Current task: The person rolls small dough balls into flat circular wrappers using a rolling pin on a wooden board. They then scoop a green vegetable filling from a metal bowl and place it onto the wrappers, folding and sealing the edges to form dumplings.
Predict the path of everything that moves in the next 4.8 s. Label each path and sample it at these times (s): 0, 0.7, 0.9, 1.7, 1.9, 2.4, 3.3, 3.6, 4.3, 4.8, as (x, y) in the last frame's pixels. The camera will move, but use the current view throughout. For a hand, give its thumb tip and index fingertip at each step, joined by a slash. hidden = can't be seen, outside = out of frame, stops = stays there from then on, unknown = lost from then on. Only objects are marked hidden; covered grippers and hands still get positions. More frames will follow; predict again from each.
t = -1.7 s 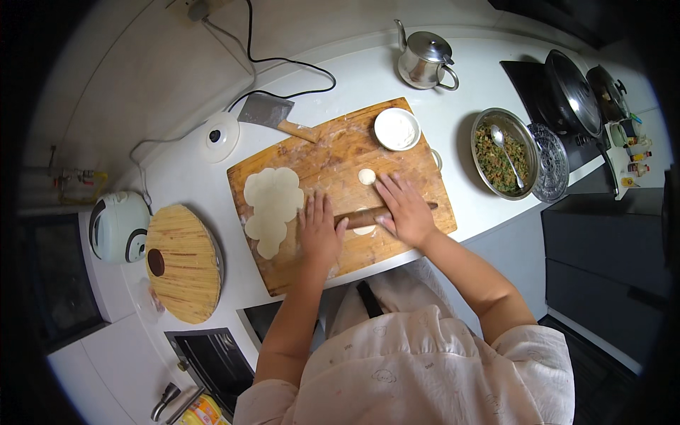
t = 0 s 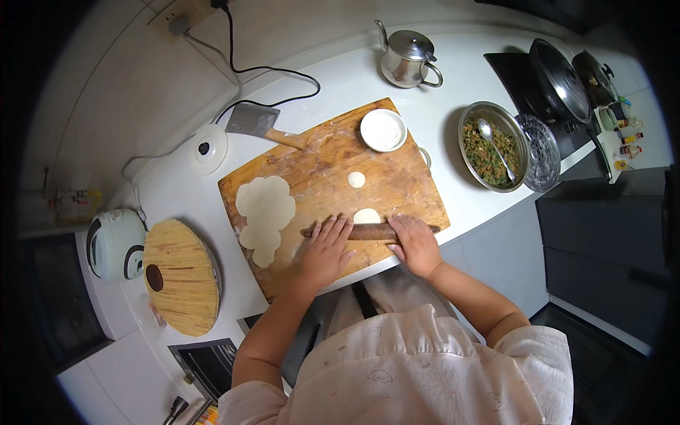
wooden rolling pin: (370, 232) (362, 250) (357, 231) (362, 253) (360, 253) (364, 250) (378, 204) (378, 210) (373, 205) (364, 211)
round dough wrapper: (367, 218) (367, 218) (367, 218) (351, 241) (336, 237) hidden hidden hidden hidden hidden
round dough wrapper: (356, 180) (356, 180) (356, 180) (356, 180) (356, 180) (360, 178) (322, 271) (315, 265) (299, 253) (296, 261)
left hand: (352, 248)/(350, 220) (346, 259)/(334, 231) (339, 235)/(325, 208) (352, 222)/(347, 219) (335, 224)/(331, 223) (358, 201)/(358, 177) (340, 295)/(329, 269) (369, 230)/(352, 204) (300, 257)/(289, 244) (311, 270)/(294, 250)
right hand: (394, 244)/(393, 216) (392, 257)/(380, 241) (378, 232)/(371, 208) (387, 253)/(378, 240) (388, 254)/(378, 239) (389, 254)/(378, 238) (417, 230)/(418, 209) (416, 236)/(417, 216) (410, 234)/(412, 213) (405, 237)/(404, 216)

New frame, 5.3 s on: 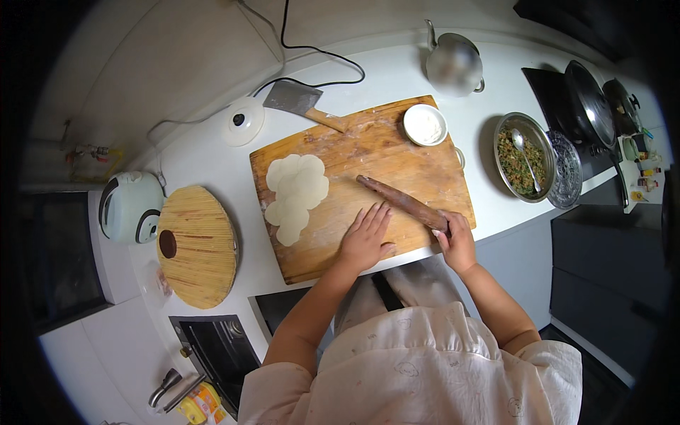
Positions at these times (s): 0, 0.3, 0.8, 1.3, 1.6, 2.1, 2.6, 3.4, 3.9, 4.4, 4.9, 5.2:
wooden rolling pin: (405, 202) (409, 211) (390, 200) (396, 232) (398, 244) (384, 238) (380, 239) (393, 242) (374, 216) (372, 216) (388, 245) (389, 235)
round dough wrapper: (363, 227) (389, 217) (389, 217) (390, 214) (385, 220) (372, 227) (372, 227) (381, 228) (373, 229) (373, 229) (387, 226) (380, 224)
left hand: (390, 245)/(387, 212) (360, 241)/(347, 213) (363, 212)/(350, 182) (389, 210)/(388, 199) (374, 221)/(377, 214) (357, 258)/(348, 229) (357, 250)/(344, 220) (378, 246)/(374, 221) (356, 228)/(339, 198) (349, 224)/(333, 197) (384, 241)/(380, 216) (368, 258)/(357, 228)
right hand: (439, 233)/(443, 212) (438, 228)/(437, 210) (403, 200)/(406, 167) (418, 240)/(409, 225) (418, 250)/(407, 236) (404, 241)/(394, 220) (395, 248)/(390, 214) (414, 243)/(404, 230) (388, 208)/(390, 177) (386, 210)/(388, 177) (410, 248)/(399, 234) (408, 233)/(398, 215)

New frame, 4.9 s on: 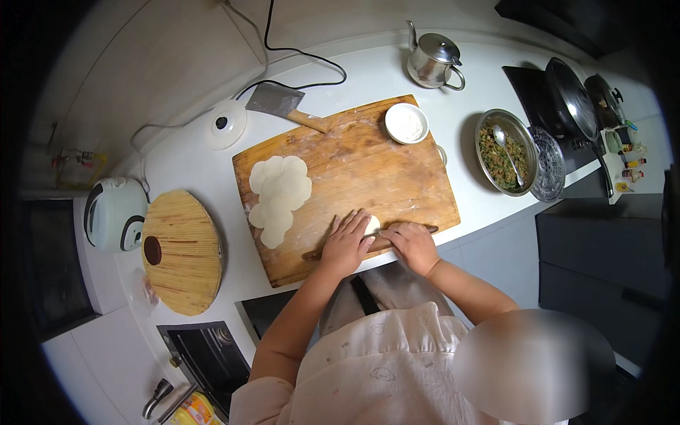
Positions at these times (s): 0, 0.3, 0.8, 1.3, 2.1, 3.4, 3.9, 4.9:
wooden rolling pin: (373, 243) (373, 233) (369, 239) (445, 176) (455, 157) stops
round dough wrapper: (371, 225) (364, 223) (364, 223) (364, 223) (365, 222) (294, 262) (300, 274) (301, 245)
left hand: (369, 240)/(363, 215) (353, 258)/(341, 228) (342, 252)/(329, 223) (348, 216)/(341, 204) (357, 220)/(354, 217) (285, 261)/(281, 249) (290, 273)/(289, 264) (291, 239)/(295, 227)
right hand: (395, 246)/(384, 233) (393, 231)/(381, 213) (390, 247)/(384, 219) (450, 216)/(462, 197) (419, 138)/(415, 128) (369, 177)/(385, 148) (349, 216)/(342, 188) (364, 214)/(361, 192)

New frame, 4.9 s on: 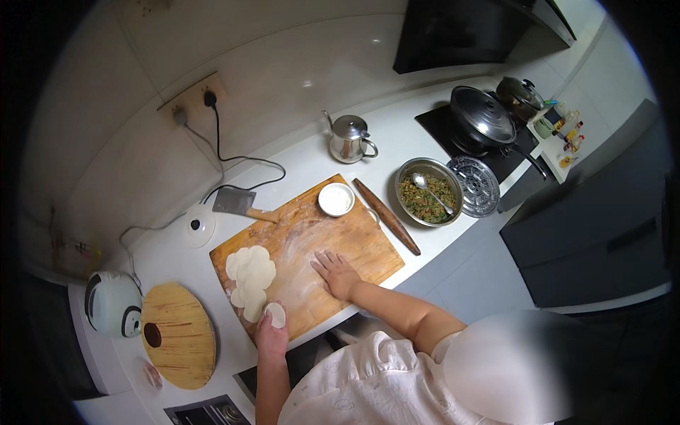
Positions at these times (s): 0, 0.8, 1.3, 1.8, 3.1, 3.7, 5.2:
wooden rolling pin: (387, 217) (377, 208) (355, 177) stops
round dough wrapper: (275, 314) (338, 270) (327, 289) (364, 254) (389, 250) (377, 256) (395, 230)
metal spoon: (430, 192) (430, 192) (430, 192) (426, 193) (446, 207) (434, 226) (428, 203)
left hand: (267, 312)/(268, 303) (329, 270)/(328, 260) (318, 287)/(315, 276) (355, 254)/(355, 244) (380, 249)/(381, 244) (370, 256)/(368, 250) (387, 229)/(384, 223)
right hand: (322, 281)/(314, 264) (403, 244)/(401, 236) (373, 226)/(362, 207) (443, 213)/(448, 210) (457, 205)/(451, 205) (442, 229)/(436, 227) (448, 191)/(437, 197)

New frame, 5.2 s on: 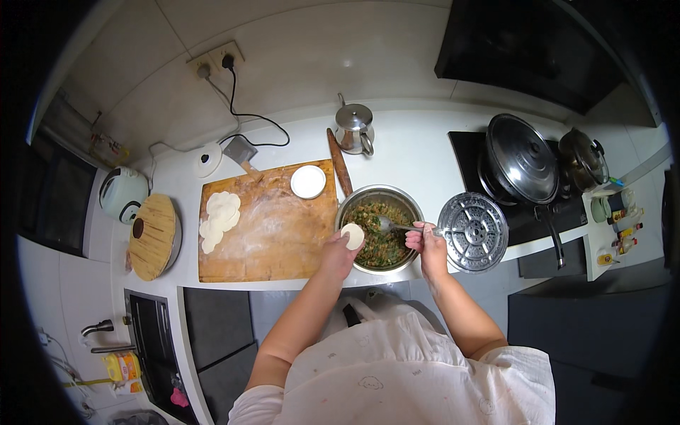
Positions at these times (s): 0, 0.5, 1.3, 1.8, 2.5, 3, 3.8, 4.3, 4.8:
round dough wrapper: (352, 236) (367, 225) (358, 217) (357, 219) (357, 221) (352, 227) (351, 234) (356, 235) (349, 230)
metal spoon: (402, 226) (402, 227) (385, 230) (411, 212) (393, 219) (390, 228) (387, 224) (382, 225) (388, 214)
left hand: (347, 231)/(350, 225) (348, 216)/(363, 209) (332, 208)/(357, 205) (332, 206)/(359, 205) (333, 211)/(355, 206) (330, 218)/(351, 212) (330, 215)/(356, 217) (336, 215)/(359, 215) (328, 214)/(353, 214)
right hand: (427, 224)/(414, 224) (414, 231)/(406, 226) (404, 252)/(395, 241) (424, 214)/(415, 211) (433, 214)/(421, 216) (411, 226)/(405, 228) (410, 218)/(403, 225) (400, 221)/(396, 225) (413, 202)/(404, 206)

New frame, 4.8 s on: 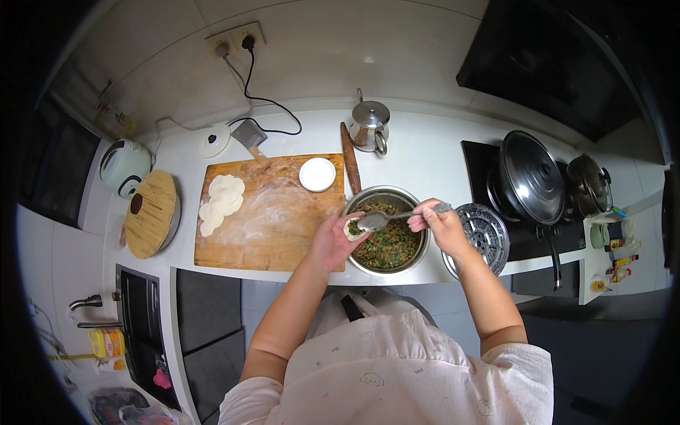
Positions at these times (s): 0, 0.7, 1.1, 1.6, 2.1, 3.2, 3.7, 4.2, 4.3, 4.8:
round dough wrapper: (355, 228) (336, 235) (338, 238) (339, 238) (337, 240) (360, 237) stops
metal spoon: (395, 217) (396, 235) (395, 240) (393, 245) (389, 247) (394, 236) (392, 238) (395, 233) stops
left hand: (335, 210)/(361, 212) (317, 221)/(338, 221) (319, 224)/(339, 224) (321, 224)/(340, 224) (319, 226)/(339, 226) (340, 222)/(363, 222) stops
right hand: (424, 208)/(414, 211) (408, 235)/(405, 236) (407, 236)/(402, 240) (409, 242)/(403, 246) (406, 243)/(398, 246) (423, 236)/(413, 237) (422, 231)/(413, 233) (426, 223)/(416, 227) stops

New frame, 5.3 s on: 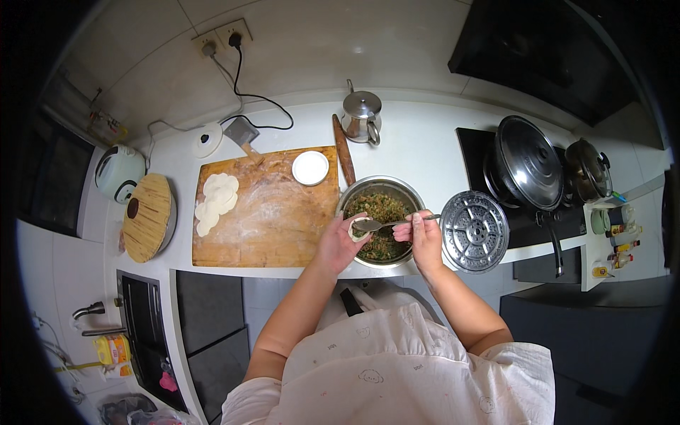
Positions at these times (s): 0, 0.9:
metal spoon: (390, 223) (403, 214)
left hand: (339, 213)/(362, 213) (325, 215)/(349, 216)
right hand: (415, 214)/(409, 218) (427, 206)/(419, 210)

